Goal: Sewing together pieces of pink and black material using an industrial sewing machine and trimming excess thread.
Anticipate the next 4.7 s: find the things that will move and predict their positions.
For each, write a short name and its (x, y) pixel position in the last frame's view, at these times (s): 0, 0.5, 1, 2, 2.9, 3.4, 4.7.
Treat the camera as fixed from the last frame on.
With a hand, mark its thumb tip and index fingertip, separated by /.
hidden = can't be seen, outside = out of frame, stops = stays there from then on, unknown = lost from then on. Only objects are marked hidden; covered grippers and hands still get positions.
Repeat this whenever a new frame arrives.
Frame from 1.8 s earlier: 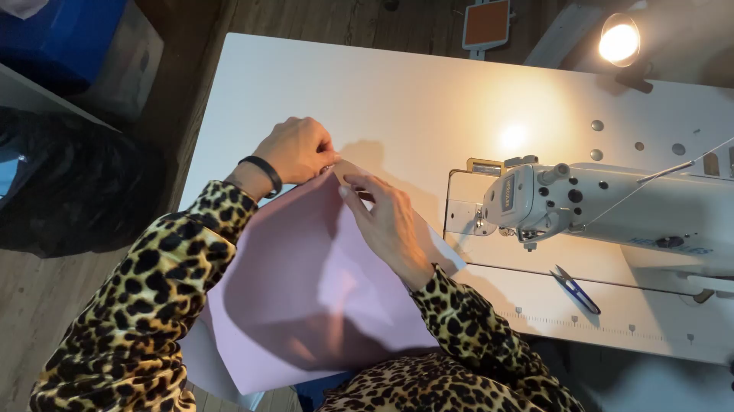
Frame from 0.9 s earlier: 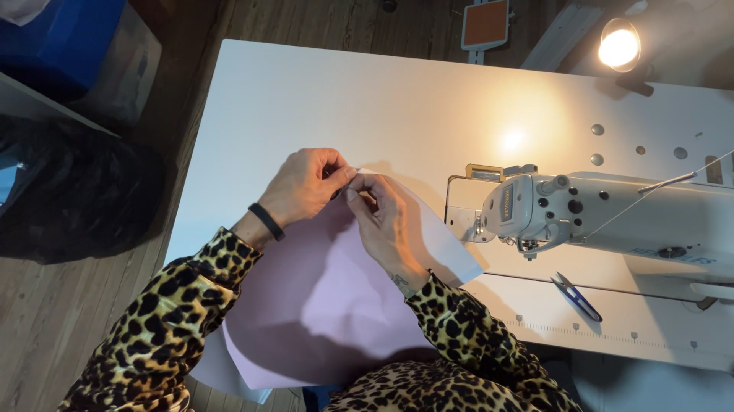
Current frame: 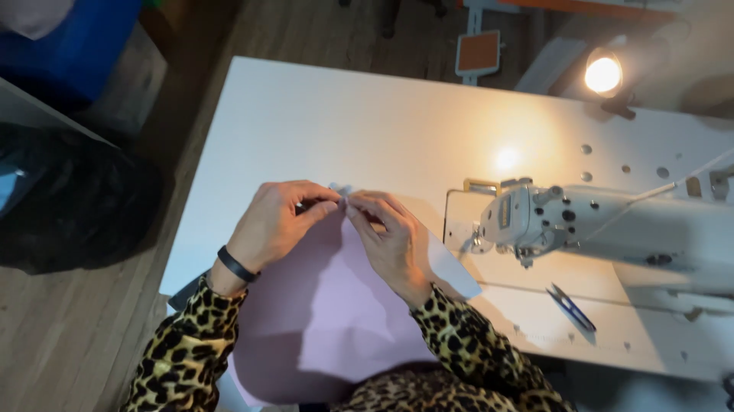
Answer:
pink, black and light blue fabric pieces: (330, 303) (318, 321) (321, 345) (327, 331) (300, 364) (301, 379) (340, 379)
left hand: (332, 205)/(336, 196) (330, 220)/(341, 206) (319, 238)/(347, 222) (313, 232)/(325, 208) (269, 299)/(263, 300) (268, 311)/(247, 314) (316, 328)/(318, 321)
right hand: (349, 209)/(354, 200) (352, 225)/(347, 217) (352, 238)/(370, 233) (355, 230)/(354, 210) (311, 289)/(302, 285) (319, 295)/(315, 296) (371, 317)/(375, 306)

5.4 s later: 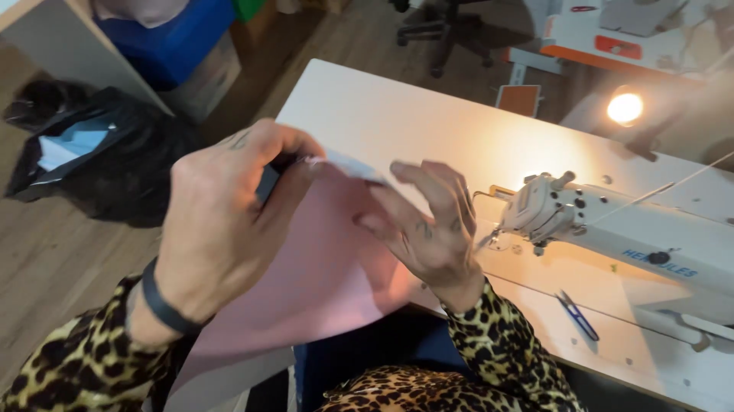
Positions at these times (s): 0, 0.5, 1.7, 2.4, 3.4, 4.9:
pink, black and light blue fabric pieces: (315, 257) (340, 271) (374, 267) (375, 264) (263, 255) (339, 222)
left hand: (311, 165)/(304, 149) (314, 153)/(313, 149) (326, 182)/(330, 171) (337, 176)/(339, 170) (225, 184)/(225, 181) (466, 232)/(469, 221)
right hand: (358, 217)/(380, 188) (358, 195)/(367, 177) (393, 181)/(396, 174) (402, 179)/(408, 176) (322, 235)/(324, 229) (451, 267)/(480, 239)

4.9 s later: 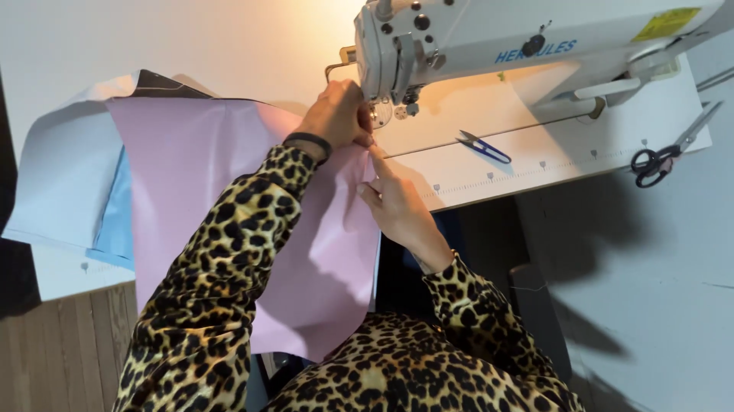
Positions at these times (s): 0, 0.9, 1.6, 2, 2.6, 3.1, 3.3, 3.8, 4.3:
pink, black and light blue fabric pieces: (218, 212) (235, 204) (230, 170) (233, 166) (226, 149) (218, 141) (211, 143) (211, 145) (219, 158)
left hand: (364, 139)/(360, 125) (371, 128)/(364, 127) (364, 99)/(360, 90) (366, 98)/(363, 85) (375, 103)/(367, 70) (374, 102)/(365, 78) (370, 101)/(362, 78) (369, 103)/(361, 79) (368, 108)/(358, 90)
right hand: (361, 189)/(377, 142) (369, 185)/(385, 133) (368, 166)/(390, 117) (365, 163)/(388, 118) (375, 188)/(384, 152) (545, 111)/(571, 94) (549, 114)/(574, 96) (551, 109)/(578, 90) (559, 109)/(582, 87)

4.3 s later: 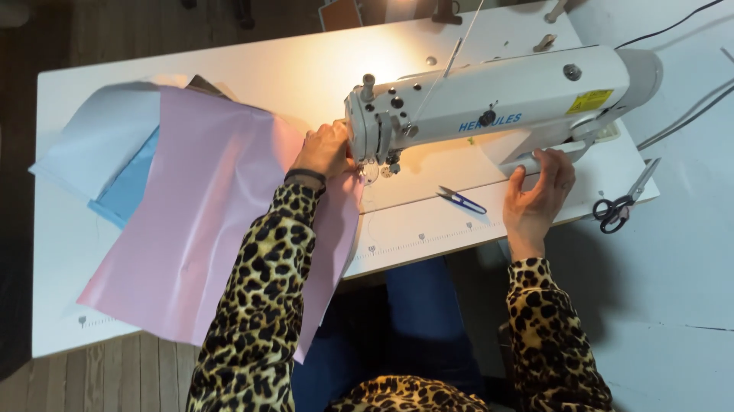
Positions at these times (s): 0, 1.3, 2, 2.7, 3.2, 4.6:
pink, black and light blue fabric pieces: (212, 206) (210, 204) (209, 204) (207, 200) (208, 200) (215, 231)

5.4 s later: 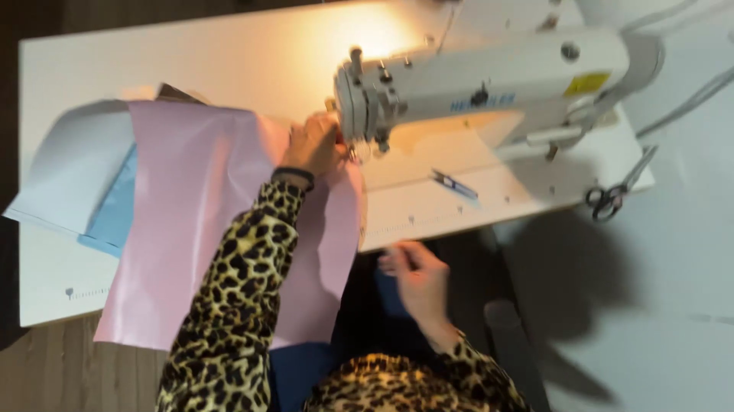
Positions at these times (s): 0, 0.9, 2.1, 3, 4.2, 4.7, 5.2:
pink, black and light blue fabric pieces: (201, 217) (232, 216) (227, 190) (213, 194) (224, 229) stops
left hand: (345, 147)/(337, 136) (338, 230)/(349, 202) (342, 181)/(348, 173) (346, 197)/(348, 189) (342, 167)/(352, 153) (344, 165)/(349, 156) (351, 166)/(350, 156)
right hand: (393, 249)/(390, 248) (357, 246)/(363, 251) (381, 181)/(394, 165) (365, 167)/(357, 180) (356, 174)/(361, 182) (359, 176)/(362, 186) (360, 199)/(361, 208)

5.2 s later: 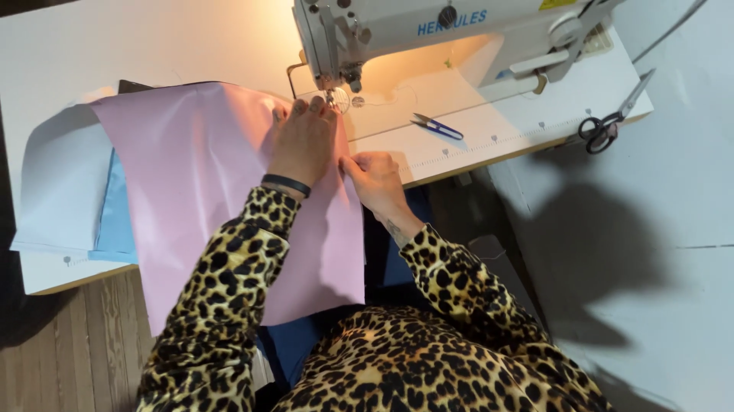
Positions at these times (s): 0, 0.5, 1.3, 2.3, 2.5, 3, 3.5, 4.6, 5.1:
pink, black and light blue fabric pieces: (206, 200) (211, 195) (213, 176) (203, 180) (197, 180) (198, 185) (206, 184) stops
left hand: (330, 127)/(328, 118) (335, 128)/(332, 105) stops
right hand: (342, 161)/(345, 172) (347, 178)/(350, 186) (342, 183)/(340, 196) (344, 186)/(340, 198) (342, 187)/(340, 200) (345, 189)/(340, 199) stops

